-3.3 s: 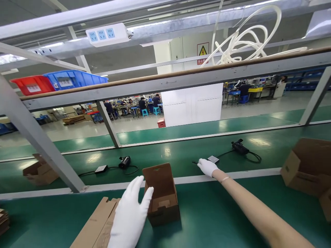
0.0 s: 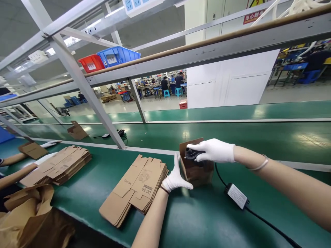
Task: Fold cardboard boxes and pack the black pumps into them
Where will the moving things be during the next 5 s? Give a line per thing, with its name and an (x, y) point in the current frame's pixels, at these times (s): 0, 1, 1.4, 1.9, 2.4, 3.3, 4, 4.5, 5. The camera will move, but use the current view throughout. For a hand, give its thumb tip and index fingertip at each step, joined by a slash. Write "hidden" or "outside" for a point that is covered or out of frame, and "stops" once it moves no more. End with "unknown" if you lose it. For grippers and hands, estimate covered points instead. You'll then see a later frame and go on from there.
brown DC 56 cardboard box: (197, 165) (198, 163) (199, 162) (204, 164) (205, 166) (202, 166) (203, 166) (192, 142) (150, 127)
black pump with cable: (194, 154) hidden hidden (212, 169) (206, 166) hidden (198, 171) (188, 142) hidden
brown DC 56 cardboard box: hidden hidden hidden hidden hidden hidden hidden (145, 183) (175, 164)
left hand: (196, 189)/(177, 153) (197, 182)/(184, 154) (206, 184)/(201, 167) (203, 185)/(199, 174) (201, 183)/(198, 172) (192, 169)/(192, 171) (181, 165)/(183, 162) (149, 162)/(140, 158) (165, 138)/(158, 135)

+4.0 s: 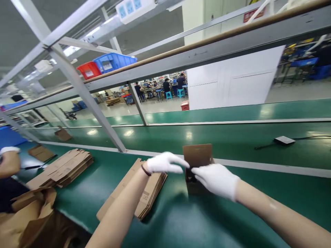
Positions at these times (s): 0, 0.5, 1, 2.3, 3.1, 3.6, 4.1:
brown DC 56 cardboard box: (199, 171) (188, 144) (133, 124) stops
black pump with cable: (192, 176) (187, 144) hidden (162, 134) (162, 134) hidden hidden
brown DC 56 cardboard box: hidden (142, 187) (169, 170) (195, 167) (199, 165) (172, 145) (189, 163)
left hand: (177, 169)/(180, 165) (148, 164)/(139, 160) (161, 141)/(155, 137) (181, 163)/(185, 160) (199, 181)/(196, 162) (144, 145)/(151, 140) (180, 156)/(180, 148)
right hand: (201, 179)/(199, 177) (198, 150)/(194, 149) (178, 153)/(179, 139) (205, 167)/(202, 164) (212, 168)/(207, 164) (211, 142)/(205, 137) (208, 155)/(204, 155)

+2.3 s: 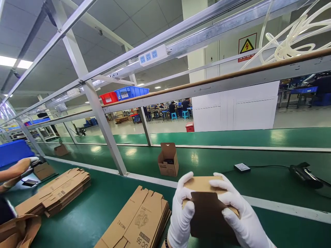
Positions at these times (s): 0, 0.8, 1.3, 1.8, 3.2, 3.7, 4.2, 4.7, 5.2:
brown DC 56 cardboard box: (208, 210) (213, 208) (179, 177) (198, 202) (195, 199) (197, 200) stops
left hand: (191, 202)/(195, 196) (214, 231)/(207, 201) (149, 172)/(156, 166) (188, 189)/(187, 178) (175, 186)/(176, 174) (183, 187)/(183, 181) (236, 238)/(239, 223) outside outside
right hand: (220, 210)/(215, 204) (228, 213)/(222, 205) (222, 175)/(215, 168) (220, 190)/(216, 189) (275, 168)/(273, 162) (255, 164)/(237, 163) (229, 180)/(230, 179) (291, 187)/(299, 187) (284, 206)/(288, 211)

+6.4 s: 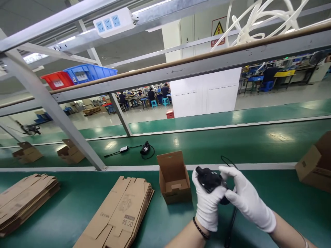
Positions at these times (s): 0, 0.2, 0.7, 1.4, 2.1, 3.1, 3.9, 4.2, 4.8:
brown DC 56 cardboard box: (174, 179) (174, 179) (174, 179) (174, 179) (173, 183) (177, 181) (180, 179) (181, 181) (180, 182)
black pump with cable: (210, 181) hidden hidden hidden (147, 189) (161, 189) (178, 192) (179, 187) (178, 187)
left hand: (222, 186)/(201, 168) (188, 179)/(195, 173) outside/(215, 240) (200, 210)/(188, 192) (174, 201)/(149, 166) (177, 199)/(161, 166) (181, 204)/(183, 190) (182, 202)/(183, 187) (173, 181)/(172, 185)
right hand: (217, 190)/(214, 173) (214, 215)/(208, 204) (209, 227)/(206, 204) (193, 188)/(189, 193) (176, 178)/(170, 161) (167, 182)/(172, 178) (205, 189)/(191, 188) (187, 175)/(186, 173) (179, 178)/(182, 175)

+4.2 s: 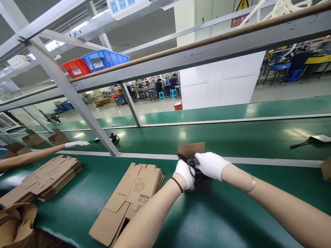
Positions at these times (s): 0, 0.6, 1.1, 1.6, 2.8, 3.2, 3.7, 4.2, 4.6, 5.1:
brown DC 56 cardboard box: (194, 169) (195, 169) (197, 165) (199, 164) (140, 132) stops
black pump with cable: (197, 172) (194, 173) hidden hidden hidden hidden (167, 135) stops
brown DC 56 cardboard box: hidden hidden hidden hidden (175, 175) (202, 170) (192, 173) (201, 167) (201, 168) (197, 159)
left hand: (193, 189)/(193, 175) (185, 169)/(184, 173) (185, 190)/(184, 180) (201, 186)/(195, 178) (163, 150)/(157, 144) (182, 154)/(185, 158) (174, 166)/(171, 161) (188, 167)/(190, 167) (184, 168)/(191, 174) (194, 168)/(162, 145)
right hand: (199, 165)/(198, 162) (191, 167)/(193, 165) (192, 178)/(193, 174) (191, 173)/(191, 169) (186, 154)/(186, 142) (213, 147)/(210, 154) (198, 169)/(187, 155) (212, 164)/(206, 161) (215, 168)/(212, 174) (237, 156)/(220, 139)

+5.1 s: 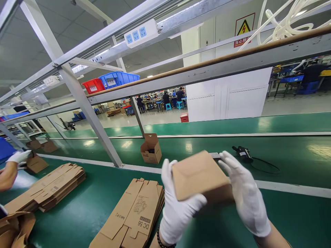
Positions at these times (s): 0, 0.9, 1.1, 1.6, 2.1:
brown DC 56 cardboard box: (201, 180) (176, 170) (174, 168) (175, 164) (205, 159)
left hand: (198, 193)/(163, 161) (149, 165)/(153, 157) (149, 164)/(151, 157) (147, 166)/(150, 157) (173, 170)/(164, 156)
right hand: (248, 181)/(228, 159) (212, 173)/(206, 161) (219, 168)/(220, 166) (242, 158)/(231, 152) (228, 167)/(222, 160)

